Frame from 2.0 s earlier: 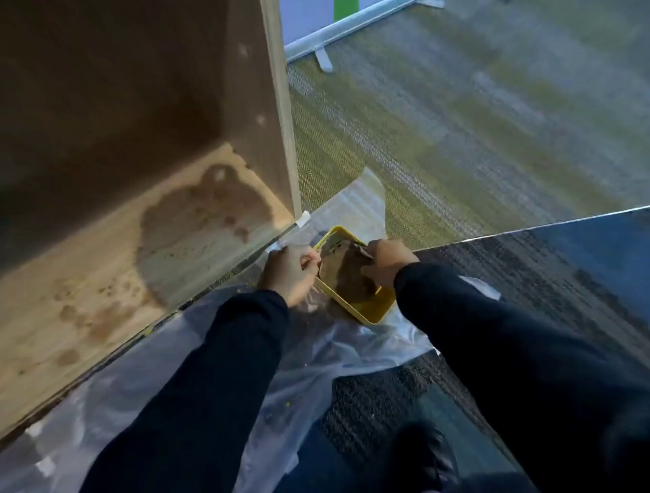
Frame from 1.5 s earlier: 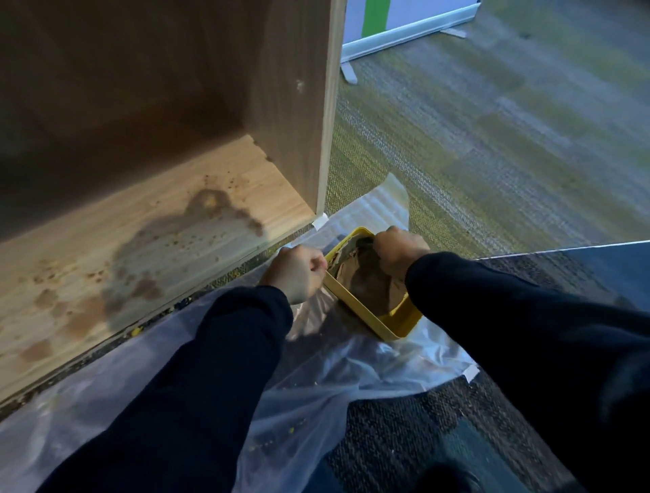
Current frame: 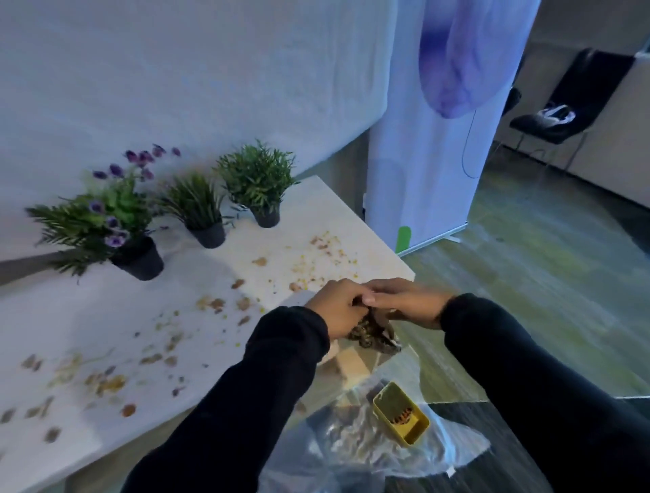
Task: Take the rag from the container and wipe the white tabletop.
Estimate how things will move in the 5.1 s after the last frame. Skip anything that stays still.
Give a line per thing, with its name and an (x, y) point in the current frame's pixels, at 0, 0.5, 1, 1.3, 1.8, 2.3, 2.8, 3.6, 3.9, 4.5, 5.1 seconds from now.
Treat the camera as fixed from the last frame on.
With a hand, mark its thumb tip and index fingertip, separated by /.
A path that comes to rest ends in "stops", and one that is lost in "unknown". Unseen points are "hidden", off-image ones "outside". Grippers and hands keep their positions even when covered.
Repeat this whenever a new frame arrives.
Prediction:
brown plaid rag: (374, 332) (365, 239) (335, 215) (308, 220) (329, 262) (313, 294) (341, 220) (294, 290) (289, 310) (304, 255) (252, 273)
left hand: (358, 302)/(365, 317) (335, 218)/(344, 202) (285, 291)/(282, 283) (302, 308)/(296, 293) (303, 306)/(298, 295) (281, 320)/(280, 308) (247, 311)/(245, 305) (215, 373)/(221, 397) (215, 385)/(221, 404) (131, 378)/(125, 371) (136, 375)/(125, 370)
right hand: (358, 300)/(353, 298) (386, 195)/(347, 224) (333, 214)/(329, 209) (310, 222)/(306, 213) (330, 271)/(323, 256) (307, 305)/(309, 285) (339, 205)/(334, 220) (291, 303)/(283, 296) (282, 320)/(284, 305) (302, 246)/(309, 260) (252, 275)/(249, 262)

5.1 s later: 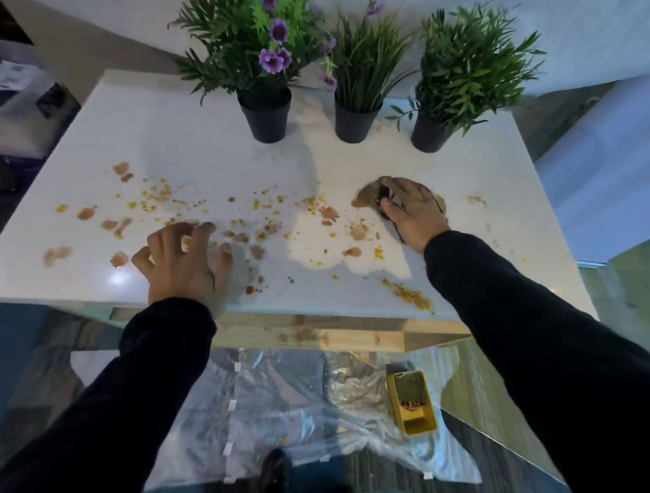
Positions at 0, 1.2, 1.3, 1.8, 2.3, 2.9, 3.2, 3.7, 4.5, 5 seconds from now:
brown plaid rag: (384, 197) (484, 207) (447, 211) (523, 200) (417, 264) (498, 187) (410, 174) (346, 286) (354, 171) (284, 267)
right hand: (385, 201)/(385, 181) (481, 217)/(499, 206) (448, 217)/(465, 204) (567, 171)/(531, 177) (387, 272)/(391, 249) (524, 156)/(490, 178) (391, 172)/(399, 164) (335, 313)/(320, 284) (335, 160)/(352, 156) (266, 288)/(257, 272)

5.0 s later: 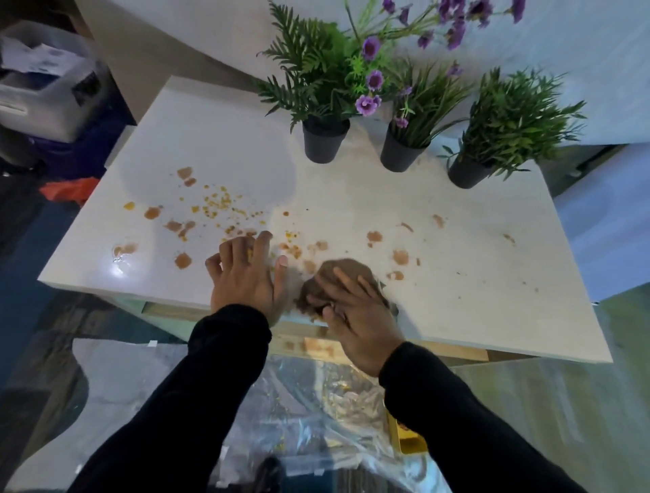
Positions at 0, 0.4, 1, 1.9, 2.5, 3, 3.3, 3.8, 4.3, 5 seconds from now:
brown plaid rag: (340, 285) (439, 240) (304, 240) (314, 198) (215, 232) (287, 227) (242, 174) (132, 224) (216, 251) (152, 221)
left hand: (278, 257)/(265, 240) (278, 257)/(266, 241) (265, 256)/(261, 236) (85, 212)/(77, 206) (100, 212)/(93, 194) (100, 213)/(89, 193) (90, 217)/(82, 190) (21, 206)/(43, 193) (68, 216)/(86, 219) (63, 224)/(82, 219)
right hand: (325, 303)/(312, 286) (483, 210)/(442, 216) (282, 252)/(276, 233) (295, 181)/(307, 182) (195, 245)/(199, 236) (305, 185)/(297, 205) (214, 157)/(233, 161) (112, 231)/(113, 221) (229, 211)/(218, 241) (130, 240)/(131, 231)

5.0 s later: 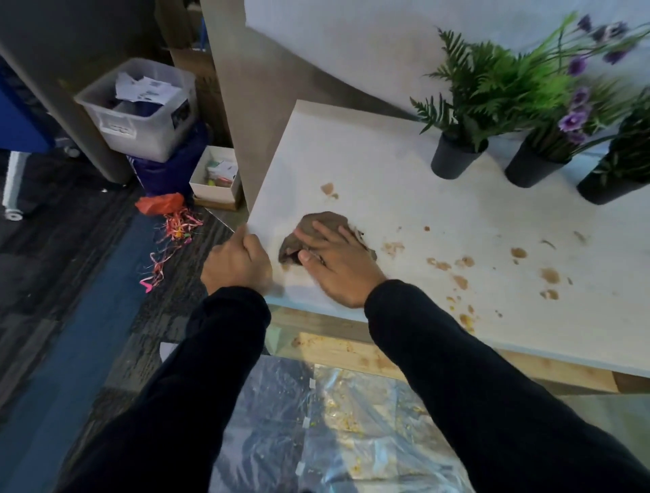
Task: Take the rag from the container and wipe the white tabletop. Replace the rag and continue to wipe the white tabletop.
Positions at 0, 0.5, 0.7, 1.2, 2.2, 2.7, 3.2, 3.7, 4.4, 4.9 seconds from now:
brown plaid rag: (317, 234) (492, 293) (555, 264) (444, 311) (444, 310) (504, 402) outside outside (519, 474) (523, 481)
green rag with orange pattern: (493, 440) (493, 440) (493, 440) (493, 440) (493, 440) (493, 440) (493, 440) (493, 440) (493, 440) (506, 445)
left hand: (242, 236)/(248, 230) (283, 237)/(274, 219) (354, 250)/(351, 235) (363, 270)/(350, 246) (364, 266)/(359, 230) (442, 336)/(443, 312) (563, 444)/(567, 443) (554, 480)/(555, 489) (495, 442)/(490, 435) (498, 437)/(498, 441)
right hand: (304, 251)/(292, 242) (548, 259)/(487, 270) (597, 243)/(542, 263) (439, 321)/(417, 306) (452, 308)/(424, 304) (548, 376)/(529, 405) outside/(637, 472) outside/(571, 489) (535, 480)/(524, 472) (535, 484)/(521, 475)

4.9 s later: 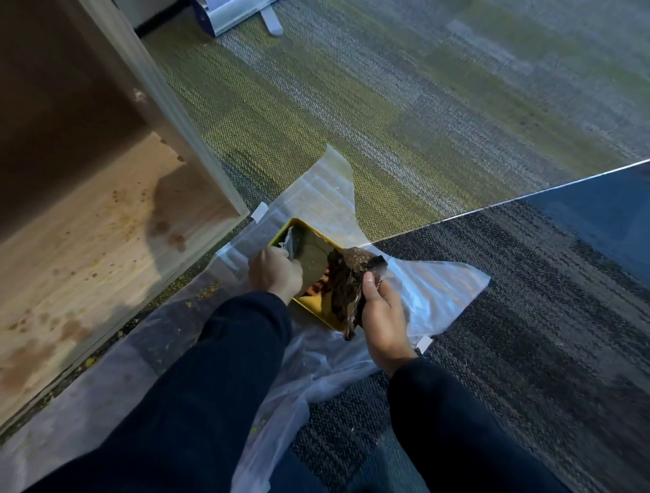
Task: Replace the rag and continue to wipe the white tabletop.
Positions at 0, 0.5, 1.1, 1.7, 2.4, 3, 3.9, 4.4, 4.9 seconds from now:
brown plaid rag: (351, 283) (370, 280) (375, 287) outside hidden hidden hidden hidden hidden
green rag with orange pattern: (310, 256) (266, 250) (238, 312) outside hidden hidden hidden hidden hidden
left hand: (288, 260)/(294, 264) (261, 265)/(257, 256) (219, 291)/(222, 290) unknown
right hand: (363, 271)/(349, 274) (384, 260)/(362, 264) (385, 265)/(360, 274) outside unknown

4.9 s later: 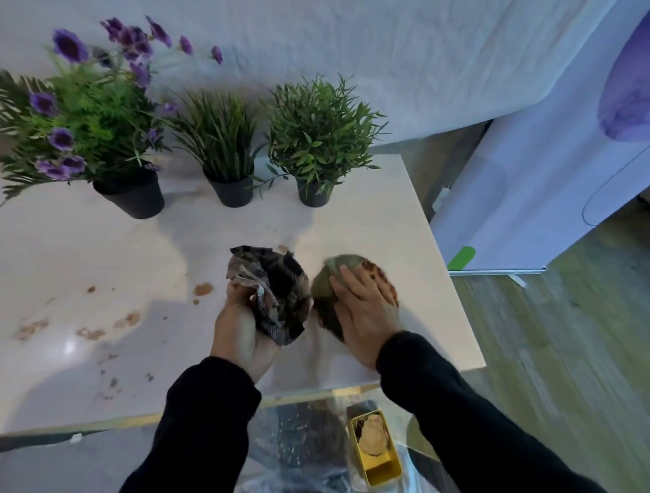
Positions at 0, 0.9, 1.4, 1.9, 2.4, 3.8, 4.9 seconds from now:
brown plaid rag: (270, 291) (142, 332) (110, 359) (132, 358) (132, 332) (60, 389) (29, 407)
green rag with orange pattern: (350, 290) (285, 361) (256, 322) (268, 275) (255, 275) (207, 376) (200, 333)
left hand: (260, 276)/(283, 262) (117, 325)/(154, 292) (82, 345)/(127, 316) (108, 331)/(157, 313) (111, 305)/(132, 318) (35, 408)/(46, 365) outside/(21, 421)
right hand: (340, 305)/(332, 285) (271, 384)/(269, 349) (238, 341)/(242, 306) (251, 286)/(257, 258) (238, 288)/(241, 259) (182, 409)/(202, 360) (186, 351)/(196, 315)

